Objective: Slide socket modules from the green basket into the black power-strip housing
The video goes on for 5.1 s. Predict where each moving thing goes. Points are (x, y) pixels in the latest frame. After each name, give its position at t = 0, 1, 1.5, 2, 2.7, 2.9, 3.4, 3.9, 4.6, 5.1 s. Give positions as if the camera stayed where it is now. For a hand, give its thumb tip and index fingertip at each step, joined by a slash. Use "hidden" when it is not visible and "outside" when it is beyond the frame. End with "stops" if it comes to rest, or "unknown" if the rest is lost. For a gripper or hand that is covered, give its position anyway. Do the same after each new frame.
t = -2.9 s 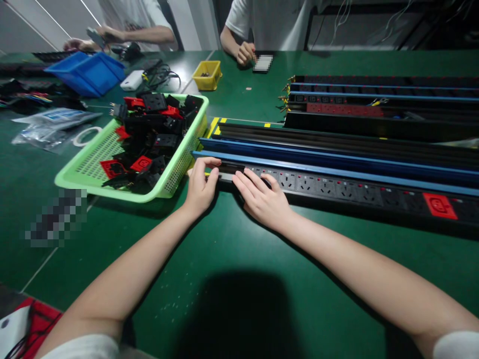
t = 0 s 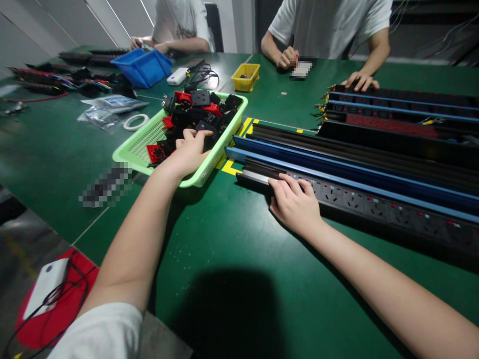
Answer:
black socket module: (204, 138) (204, 136) (204, 111) (234, 158) (233, 161) (233, 161) (232, 163) (237, 164) (247, 168) (258, 171)
left hand: (215, 155)/(209, 138) (216, 146)/(210, 123) (210, 126)/(190, 120) (238, 162)/(225, 158) (234, 160)/(230, 151) (234, 160)/(235, 150) (236, 160)/(233, 149) (240, 161)/(234, 158) (251, 165)/(241, 164) (259, 169)/(252, 166)

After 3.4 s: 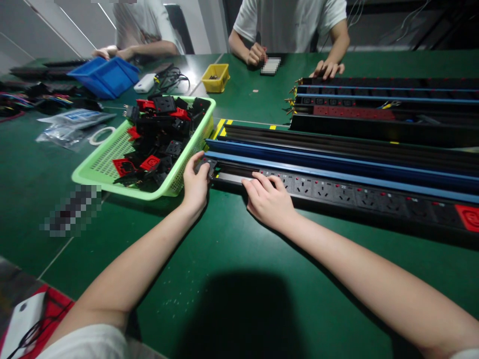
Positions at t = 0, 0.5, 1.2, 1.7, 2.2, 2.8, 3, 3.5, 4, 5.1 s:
black socket module: (206, 168) (212, 168) (221, 171) (232, 172) (246, 177) hidden hidden hidden hidden hidden
left hand: (209, 164)/(205, 153) (214, 165)/(208, 162) (224, 167)/(216, 167) (232, 171)/(226, 168) (236, 179)/(240, 178) (220, 165)/(226, 170) (217, 165)/(223, 170) (209, 165)/(215, 166) (209, 166)/(214, 167) (130, 127)/(130, 118)
right hand: (250, 196)/(244, 182) (251, 197)/(243, 181) (251, 195)/(246, 175) (252, 194)/(248, 169) (251, 197)/(245, 170) (252, 193)/(236, 172) (250, 196)/(239, 173) (250, 196)/(235, 177) (250, 194)/(242, 182) (249, 196)/(241, 182)

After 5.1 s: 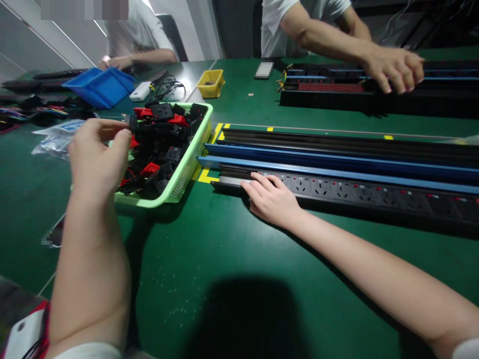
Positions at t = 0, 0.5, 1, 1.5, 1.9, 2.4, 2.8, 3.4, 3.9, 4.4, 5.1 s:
red socket module: (149, 171) (149, 171) (149, 171) (151, 167) (153, 165) (157, 153) (163, 136) (211, 167) (214, 168) (207, 172) (210, 172)
left hand: (129, 136)/(128, 127) (150, 160)/(132, 158) (161, 167)/(138, 154) (157, 170)/(152, 167) (160, 171)/(148, 164) unknown

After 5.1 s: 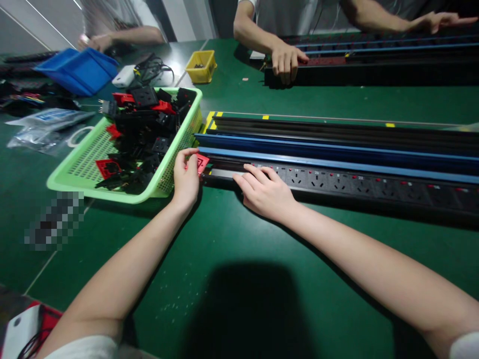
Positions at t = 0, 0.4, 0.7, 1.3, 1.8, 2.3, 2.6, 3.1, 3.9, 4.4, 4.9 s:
red socket module: (200, 164) (199, 163) (199, 162) (199, 162) (200, 163) (203, 163) (200, 162) (202, 162) (208, 166) (228, 169) (241, 170)
left hand: (194, 156)/(199, 152) (192, 155)/(197, 154) (190, 150)/(197, 154) (190, 150)/(197, 154) (195, 156)/(197, 153) (196, 157)/(201, 155) (194, 156)/(197, 154) (194, 155)/(196, 155) (205, 157)/(203, 161) (222, 169)/(221, 167) (231, 176)/(232, 176)
right hand: (244, 190)/(235, 178) (244, 190)/(235, 178) (244, 190)/(234, 178) (245, 190)/(235, 178) (244, 191)/(234, 178) (244, 190)/(234, 178) (244, 190)/(235, 178) (244, 191)/(235, 178) (244, 190)/(235, 178) (248, 187)/(242, 163) (245, 187)/(236, 166)

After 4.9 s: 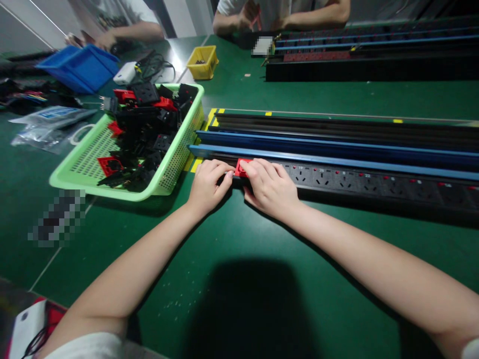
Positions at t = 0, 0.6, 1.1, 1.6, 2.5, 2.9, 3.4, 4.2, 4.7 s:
left hand: (233, 174)/(235, 174) (234, 173)/(232, 174) (235, 176)/(236, 174) (242, 182)/(243, 177) unknown

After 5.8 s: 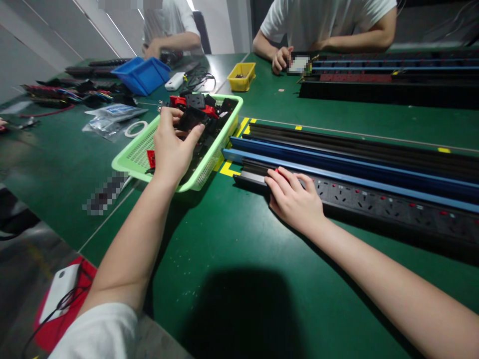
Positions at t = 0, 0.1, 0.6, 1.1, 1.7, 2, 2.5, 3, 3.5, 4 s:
black socket module: (191, 120) (189, 112) (245, 178) (241, 176) (234, 162) (229, 158) (232, 158) (229, 159) (230, 162) (232, 164)
left hand: (199, 125)/(183, 118) (199, 121)/(182, 113) (255, 185)/(238, 175) (251, 183)/(238, 170) (238, 164)/(230, 159) (235, 158)/(226, 156) (232, 160)/(226, 154) (233, 158)/(227, 151) (238, 164)/(227, 153) (231, 159)/(225, 156)

